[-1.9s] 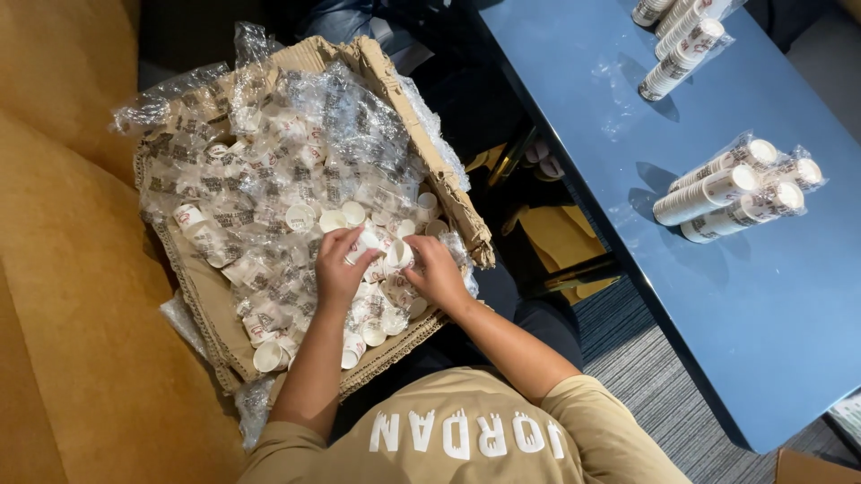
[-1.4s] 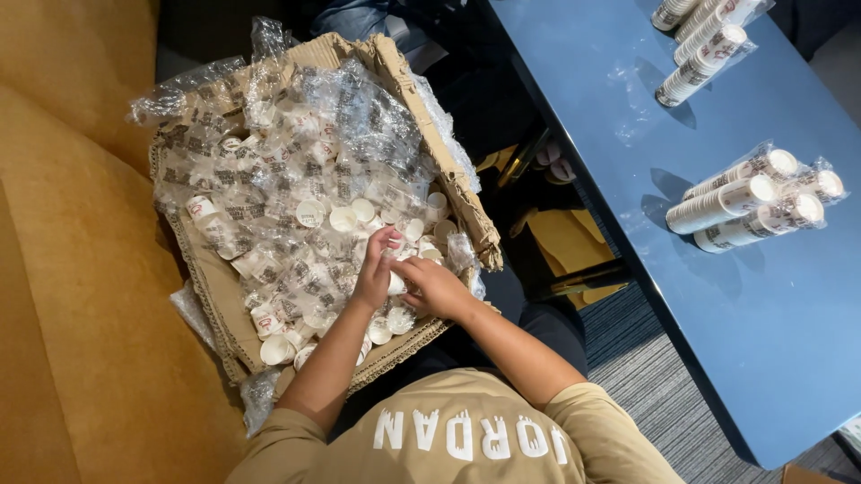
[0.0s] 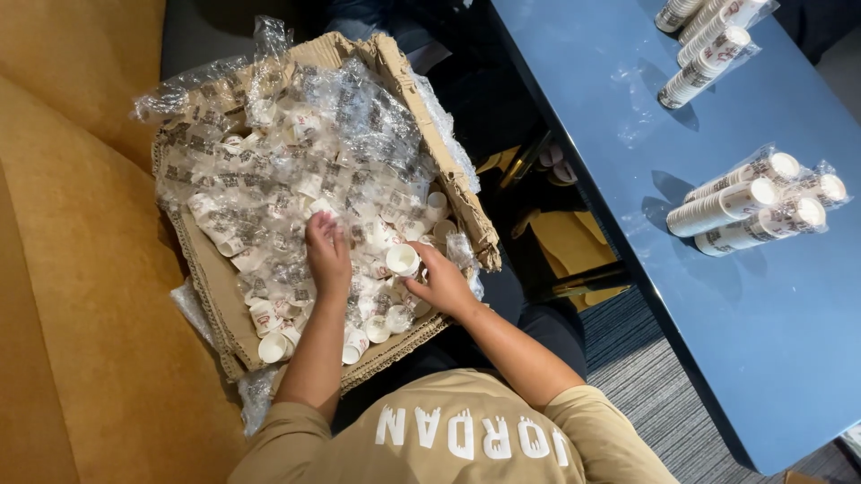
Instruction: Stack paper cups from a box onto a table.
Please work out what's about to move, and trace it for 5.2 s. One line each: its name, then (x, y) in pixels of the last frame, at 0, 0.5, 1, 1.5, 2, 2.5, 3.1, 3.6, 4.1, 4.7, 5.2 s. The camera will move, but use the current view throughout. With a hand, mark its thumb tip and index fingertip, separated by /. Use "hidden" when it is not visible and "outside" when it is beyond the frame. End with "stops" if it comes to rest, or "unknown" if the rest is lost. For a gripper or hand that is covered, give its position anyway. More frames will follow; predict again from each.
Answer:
stack of white paper cups: (404, 262) (403, 262) (403, 262) (405, 262) (404, 261) (401, 271) (411, 263) (428, 253) (412, 256) (407, 273) (397, 263)
heap of clear plastic wrappers: (276, 215) (276, 215) (276, 215) (276, 215) (276, 215) (276, 215) (276, 215) (276, 215) (276, 215) (276, 215) (294, 219)
white paper cup with red logo: hidden hidden hidden hidden hidden hidden (406, 235) (397, 233) (386, 231) (391, 269) hidden
left hand: (338, 230)/(321, 213) (339, 232)/(335, 214) (339, 229)/(327, 208) (339, 240)/(332, 227) (351, 265)/(356, 233) (332, 233)/(317, 217) (368, 240)/(368, 226) (402, 246)/(404, 239) (382, 240)/(368, 230) (405, 281)/(402, 261) (304, 255)/(268, 232)
right hand: (404, 281)/(408, 244) (404, 281)/(406, 244) (404, 279)/(407, 243) (403, 280)/(406, 244) (404, 280)/(407, 243) (405, 288)/(403, 253) (413, 286)/(416, 252) (418, 269)/(432, 236) (411, 274)/(420, 239) (408, 295)/(404, 248) (395, 289)/(399, 240)

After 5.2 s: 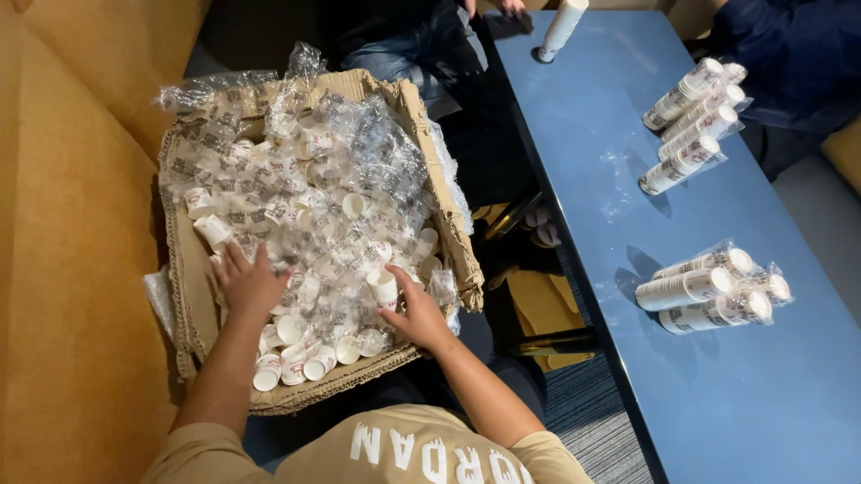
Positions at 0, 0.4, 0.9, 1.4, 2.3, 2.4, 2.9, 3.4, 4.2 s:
stack of white paper cups: (383, 288) (403, 272) (433, 263) (386, 293) (418, 257) (421, 255) (419, 258) (388, 282) (393, 271)
heap of clear plastic wrappers: (289, 229) (353, 234) (357, 235) (353, 221) (313, 197) (312, 198) (283, 218) stops
white paper cup with red logo: hidden hidden hidden hidden (327, 283) (327, 283) (335, 283) (356, 279) hidden
left hand: (289, 266)/(256, 237) (368, 276)/(354, 257) (312, 242)/(302, 221) (353, 305)/(349, 277) (320, 206)/(267, 162) (330, 227)/(289, 177) (318, 295)/(323, 276) (341, 274)/(349, 269) (332, 290)/(341, 284)
right hand: (377, 312)/(389, 265) (394, 293)/(413, 253) (420, 282)/(448, 248) (387, 312)/(386, 266) (410, 270)/(425, 243) (411, 269)/(429, 242) (406, 272)/(431, 242) (386, 298)/(387, 270) (388, 295)/(401, 253)

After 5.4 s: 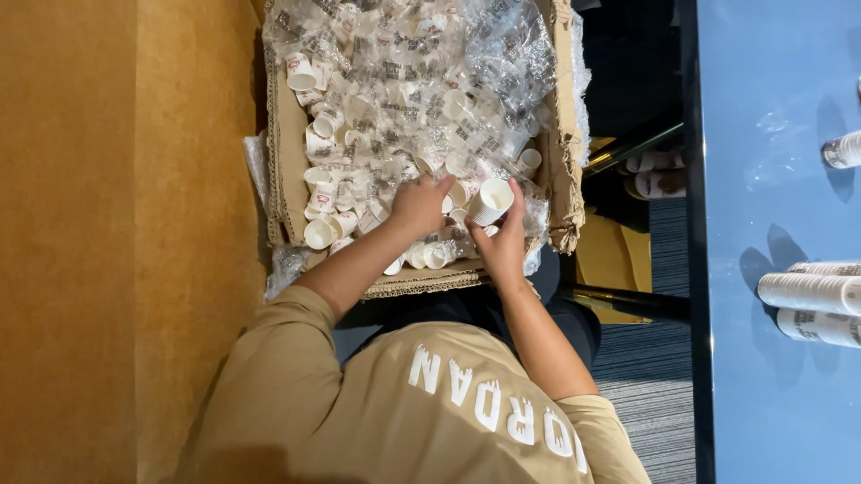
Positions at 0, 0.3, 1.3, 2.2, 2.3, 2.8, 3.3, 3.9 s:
stack of white paper cups: (491, 202) (491, 203) (523, 206) (486, 213) (483, 212) (483, 211) (481, 209) (461, 215)
short stack of paper cups: (455, 198) (460, 195) (451, 189) (451, 225) hidden hidden hidden hidden
left hand: (444, 225)/(450, 180) (455, 214)/(449, 189) (443, 185)/(449, 177) (449, 237)/(456, 212) (412, 183)/(415, 170) (327, 127)/(321, 111) (306, 116)/(301, 114) (460, 193)/(450, 193)
right hand: (467, 221)/(515, 180) (470, 222)/(515, 179) (487, 217)/(562, 195) (464, 236)/(528, 187) (456, 238)/(515, 186) (457, 233)/(519, 183) (458, 233)/(523, 180) (447, 249)/(484, 185)

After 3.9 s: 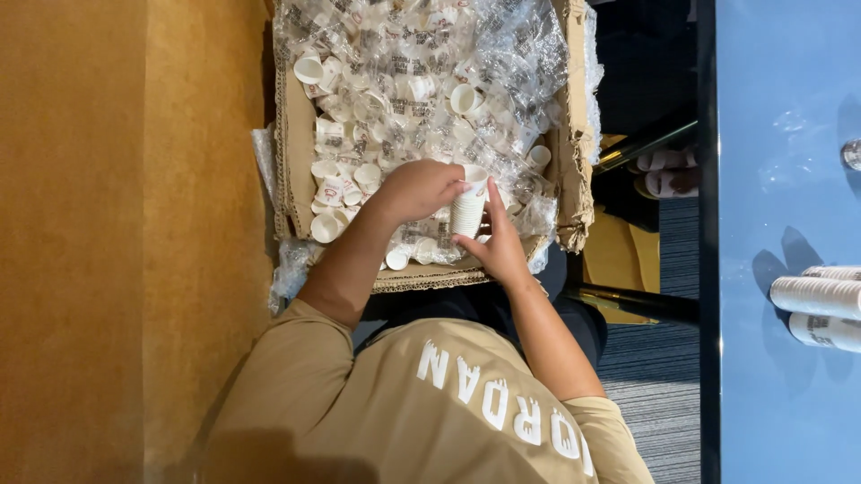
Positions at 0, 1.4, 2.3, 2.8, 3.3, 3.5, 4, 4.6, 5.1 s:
stack of white paper cups: (468, 208) (461, 217) (478, 207) (504, 196) (511, 195) (511, 197) (506, 202) (598, 181) (546, 170)
clear printed plastic sleeve: hidden hidden hidden hidden hidden hidden (438, 133) (472, 189) (473, 194)
white paper cup with red logo: hidden hidden (407, 127) (422, 168) (468, 220) (471, 227) hidden hidden hidden
left hand: (468, 186)/(458, 186) (447, 167)/(458, 140) (413, 164)/(415, 130) (424, 188)/(437, 159) (482, 236)/(482, 208) (484, 251)/(472, 199) (453, 112)/(429, 64) (463, 165)/(457, 141) (449, 137)/(422, 102)
right hand: (454, 242)/(492, 178) (454, 247)/(482, 187) (460, 239)/(508, 186) (475, 224)/(537, 185) (501, 212)/(559, 185) (494, 221)/(558, 186) (488, 221)/(553, 183) (562, 201)/(675, 177) (560, 185)/(585, 133)

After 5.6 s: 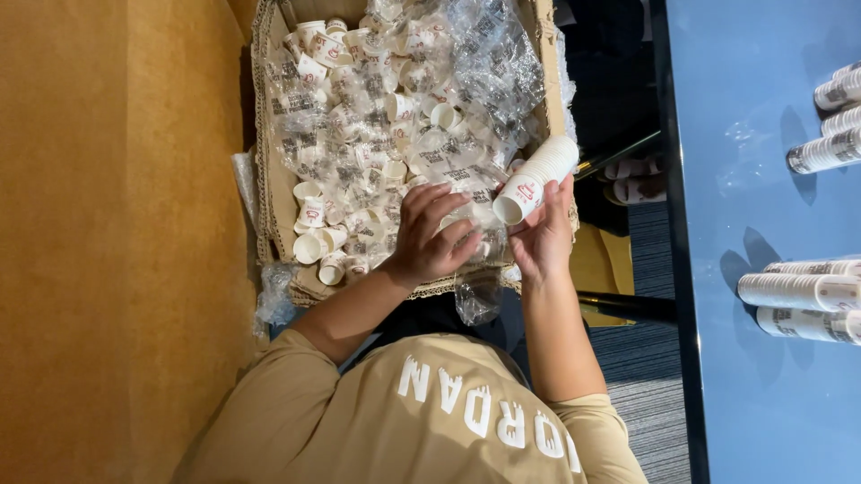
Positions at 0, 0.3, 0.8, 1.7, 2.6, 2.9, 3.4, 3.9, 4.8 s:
stack of white paper cups: (535, 180) (546, 185) (583, 196) (525, 215) (498, 214) (487, 219) (487, 218) (490, 227) (518, 233)
clear printed plastic sleeve: (474, 235) (480, 237) (485, 245) (483, 262) (491, 259) (489, 257) (491, 247) (494, 249) (507, 258)
left hand: (480, 232)/(466, 223) (475, 222)/(470, 215) (486, 248)/(485, 236) (485, 255)/(484, 244) (481, 248)/(479, 239) (488, 247)/(486, 238) (469, 227)/(459, 203) (500, 249)/(483, 202) (515, 245)/(509, 218)
right hand: (555, 182)/(558, 158) (570, 188)/(561, 162) (573, 219)/(641, 179) (507, 244)/(579, 223) (498, 243)/(522, 222) (496, 247)/(496, 239) (498, 237)/(500, 226) (512, 209)/(515, 205) (517, 255)/(537, 239)

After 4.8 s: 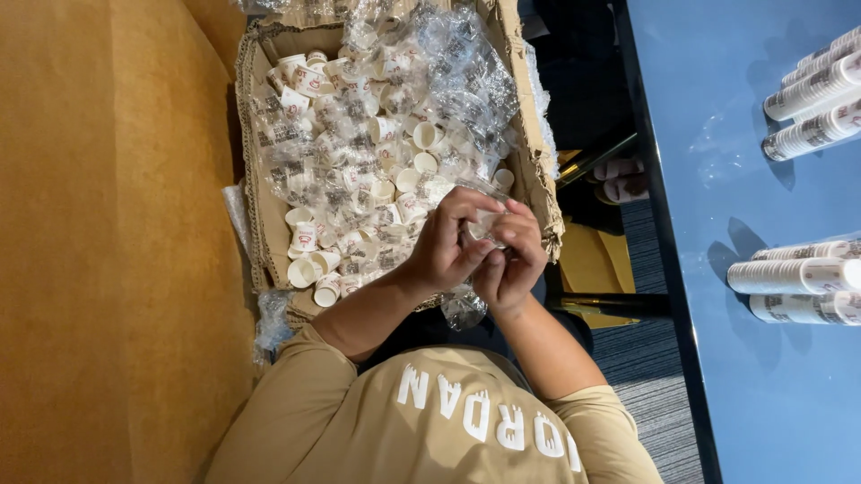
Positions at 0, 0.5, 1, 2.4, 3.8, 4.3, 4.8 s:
stack of white paper cups: (482, 231) (476, 242) (464, 261) (825, 316) (814, 302) stops
clear printed plastic sleeve: (474, 255) (470, 260) (464, 261) (825, 316) (814, 302) stops
white paper cup with red logo: hidden hidden hidden hidden hidden (474, 204) (491, 201)
left hand: (489, 245)/(483, 219) (478, 258)/(471, 244) (433, 172)/(460, 168) (418, 173)/(432, 178) (441, 267)/(438, 258) (439, 216)/(440, 192) (452, 200)/(457, 185)
right hand: (493, 254)/(511, 237) (498, 271)/(503, 243) (458, 254)/(483, 215) (769, 331)/(810, 310) (560, 236)/(559, 222) (472, 231)/(463, 219) (481, 209)/(505, 194)

